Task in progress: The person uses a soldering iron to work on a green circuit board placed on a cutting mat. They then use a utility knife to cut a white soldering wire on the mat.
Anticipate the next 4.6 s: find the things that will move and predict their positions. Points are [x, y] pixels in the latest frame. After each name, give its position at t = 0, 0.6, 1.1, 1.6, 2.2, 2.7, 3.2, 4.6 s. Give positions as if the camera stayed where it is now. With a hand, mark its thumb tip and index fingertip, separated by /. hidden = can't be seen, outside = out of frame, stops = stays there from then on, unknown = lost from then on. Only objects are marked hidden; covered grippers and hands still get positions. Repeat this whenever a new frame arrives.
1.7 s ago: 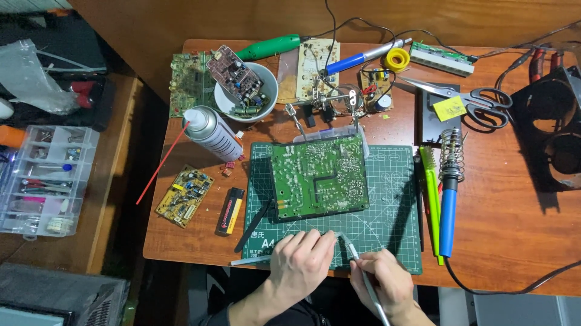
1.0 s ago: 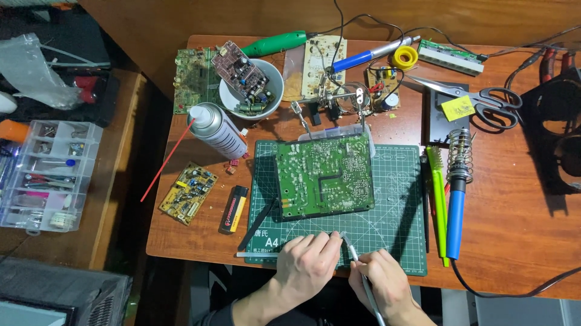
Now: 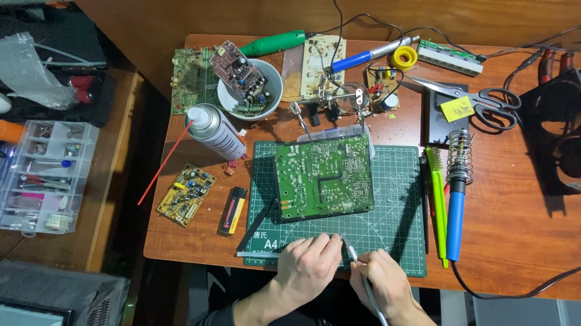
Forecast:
silver utility knife: [364, 279] [361, 276] [362, 275] [371, 276] [371, 279] [388, 272] [390, 272] [404, 281]
translucent white stick (soldering wire): [267, 255] [267, 255] [266, 256] [262, 258] [254, 257] [245, 256] [240, 257] [260, 260]
left hand: [339, 241]/[337, 238] [337, 241]/[337, 238] [339, 237]/[333, 249] [330, 232]/[331, 235] [330, 233]/[327, 234] [318, 236]/[317, 231] [313, 235]/[311, 231] [332, 234]/[331, 233]
right hand: [353, 265]/[358, 272] [351, 259]/[357, 269] [352, 260]/[355, 263] [361, 263]/[368, 271] [360, 261]/[366, 271] [375, 255]/[385, 268] [375, 249]/[384, 262] [393, 255]/[397, 263]

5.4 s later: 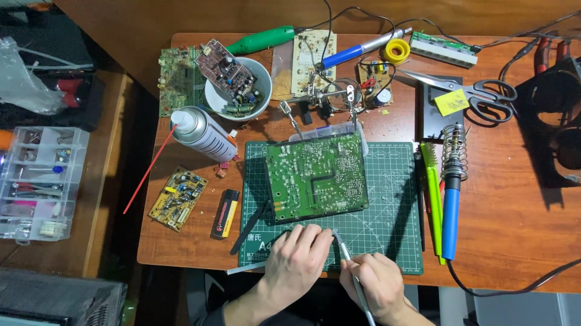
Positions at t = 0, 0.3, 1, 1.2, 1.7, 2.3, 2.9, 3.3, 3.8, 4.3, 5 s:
silver utility knife: [354, 277] [354, 278] [352, 277] [350, 275] [349, 270] [363, 274] [361, 274] [361, 274] [362, 275] [363, 274] [380, 265]
translucent white stick (soldering wire): [256, 266] [256, 266] [255, 265] [252, 267] [253, 275] [243, 270] [241, 262] [264, 239] stops
black tweezers: [249, 227] [249, 227] [249, 227] [249, 227] [249, 227] [249, 227] [249, 227] [263, 211] [258, 205] [281, 214] [315, 227]
left hand: [330, 235]/[327, 234] [329, 238]/[328, 236] [329, 236]/[327, 239] [328, 236]/[325, 240] [324, 238]/[321, 251] [319, 234]/[318, 234] [310, 233]/[311, 228] [266, 216]/[264, 201] [251, 216]/[250, 203] [287, 239]/[290, 226] [329, 234]/[334, 221]
right hand: [343, 262]/[351, 271] [343, 261]/[350, 271] [343, 256]/[351, 270] [341, 256]/[346, 267] [340, 252]/[345, 264] [350, 256]/[358, 263] [351, 256]/[354, 257] [351, 256]/[353, 258] [351, 256]/[353, 259] [351, 257]/[353, 257] [364, 251]/[369, 248]

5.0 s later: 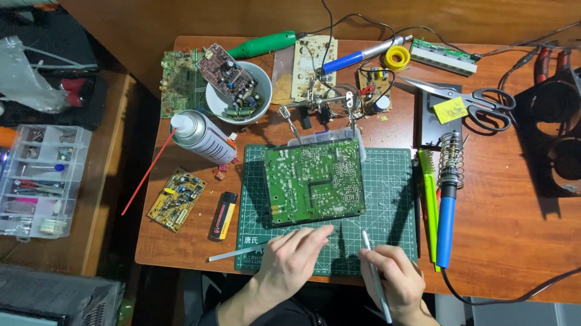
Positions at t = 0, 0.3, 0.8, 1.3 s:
black tweezers: [312, 232] [327, 238] [323, 239] [322, 245]
left hand: [325, 239]/[331, 227] [333, 244]/[335, 231] [317, 243]/[326, 231] [321, 248]/[326, 238]

